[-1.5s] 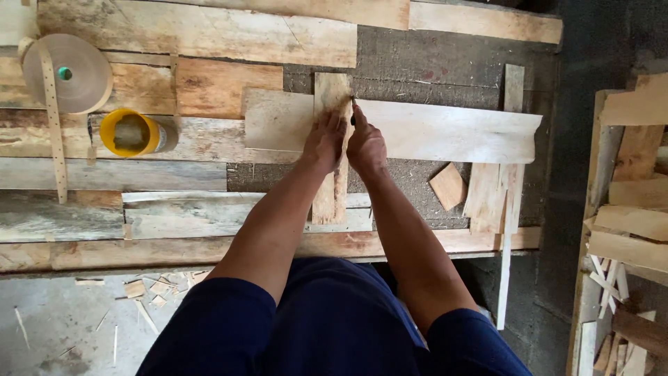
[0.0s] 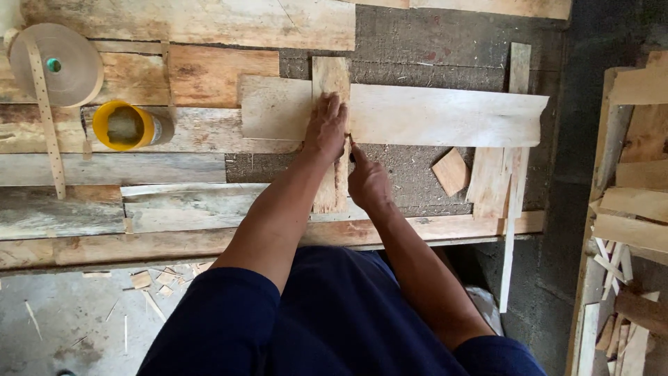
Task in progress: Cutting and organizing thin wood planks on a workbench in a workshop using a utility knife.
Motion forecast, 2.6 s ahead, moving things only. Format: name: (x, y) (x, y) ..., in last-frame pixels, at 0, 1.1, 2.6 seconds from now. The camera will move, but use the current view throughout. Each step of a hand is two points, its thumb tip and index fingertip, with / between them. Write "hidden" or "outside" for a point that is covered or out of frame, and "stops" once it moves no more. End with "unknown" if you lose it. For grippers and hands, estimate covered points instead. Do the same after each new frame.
utility knife: (352, 149) (353, 102) (352, 170)
right hand: (362, 163)/(354, 146) (361, 121)/(356, 96) (365, 184)/(357, 169)

